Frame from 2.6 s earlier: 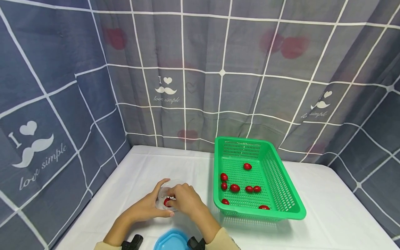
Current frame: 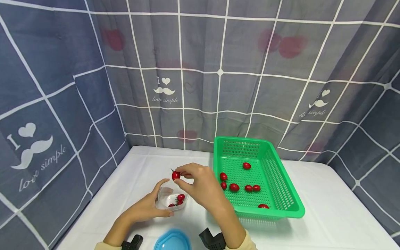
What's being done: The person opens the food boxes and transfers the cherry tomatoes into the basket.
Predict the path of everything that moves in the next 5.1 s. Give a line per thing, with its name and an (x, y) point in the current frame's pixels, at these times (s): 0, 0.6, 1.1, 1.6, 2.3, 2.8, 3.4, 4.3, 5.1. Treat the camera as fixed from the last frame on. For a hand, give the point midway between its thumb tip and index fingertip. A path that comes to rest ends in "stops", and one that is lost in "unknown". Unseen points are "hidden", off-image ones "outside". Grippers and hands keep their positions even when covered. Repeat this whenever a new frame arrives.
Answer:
red cherry tomato: (176, 176) (193, 165) (211, 158) (230, 153) (248, 151) (249, 153) (251, 206) stops
right hand: (173, 178) (190, 170) (209, 163) (231, 156) (248, 153) (249, 153) (247, 154) (217, 159) (196, 169)

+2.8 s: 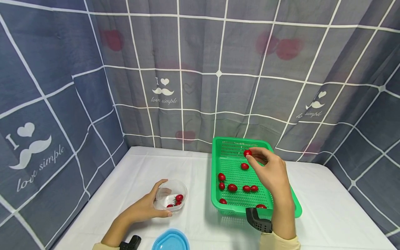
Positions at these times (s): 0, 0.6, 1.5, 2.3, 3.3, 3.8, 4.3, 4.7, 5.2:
red cherry tomato: (248, 153) (249, 205) stops
right hand: (247, 154) (245, 154) (216, 160) (195, 169) (177, 192) (169, 201) (167, 204) (164, 207) (163, 210)

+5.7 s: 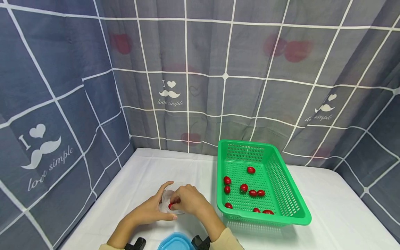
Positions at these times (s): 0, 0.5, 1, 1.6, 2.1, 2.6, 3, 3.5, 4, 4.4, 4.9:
red cherry tomato: (171, 206) (172, 200) (175, 189) (185, 179) (201, 172) (222, 165) (237, 161) (249, 161) (251, 162) (228, 197) (228, 197)
right hand: (168, 210) (170, 203) (173, 193) (182, 183) (200, 176) (221, 168) (236, 163) (248, 161) (251, 161) (250, 161) (243, 162)

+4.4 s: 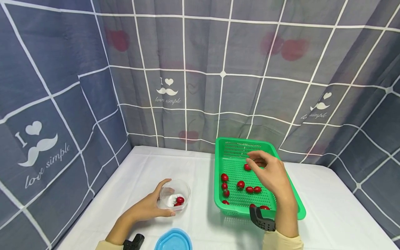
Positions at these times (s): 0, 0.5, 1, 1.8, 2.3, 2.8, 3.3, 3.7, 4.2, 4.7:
right hand: (247, 158) (240, 160) (219, 164) (191, 177) (181, 186) (175, 191) (174, 197) (175, 201) (172, 204) (170, 207)

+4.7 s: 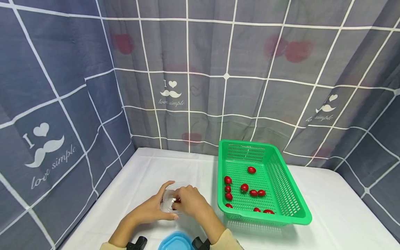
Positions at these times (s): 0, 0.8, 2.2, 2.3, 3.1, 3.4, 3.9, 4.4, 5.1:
red cherry tomato with green stem: (177, 201) (177, 202) (175, 194) (175, 190) (182, 181) (190, 177) (206, 170) (227, 163) (238, 162)
right hand: (173, 210) (173, 204) (172, 197) (172, 194) (179, 185) (187, 181) (204, 173) (225, 165) (236, 164)

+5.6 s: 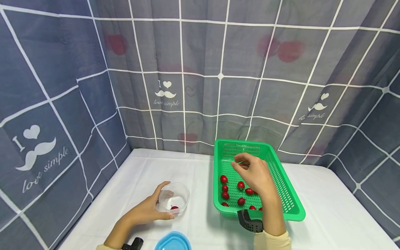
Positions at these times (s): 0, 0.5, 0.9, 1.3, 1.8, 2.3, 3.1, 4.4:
right hand: (232, 163) (220, 166) (210, 169) (197, 176) (180, 189) (172, 200) (170, 211) (163, 207)

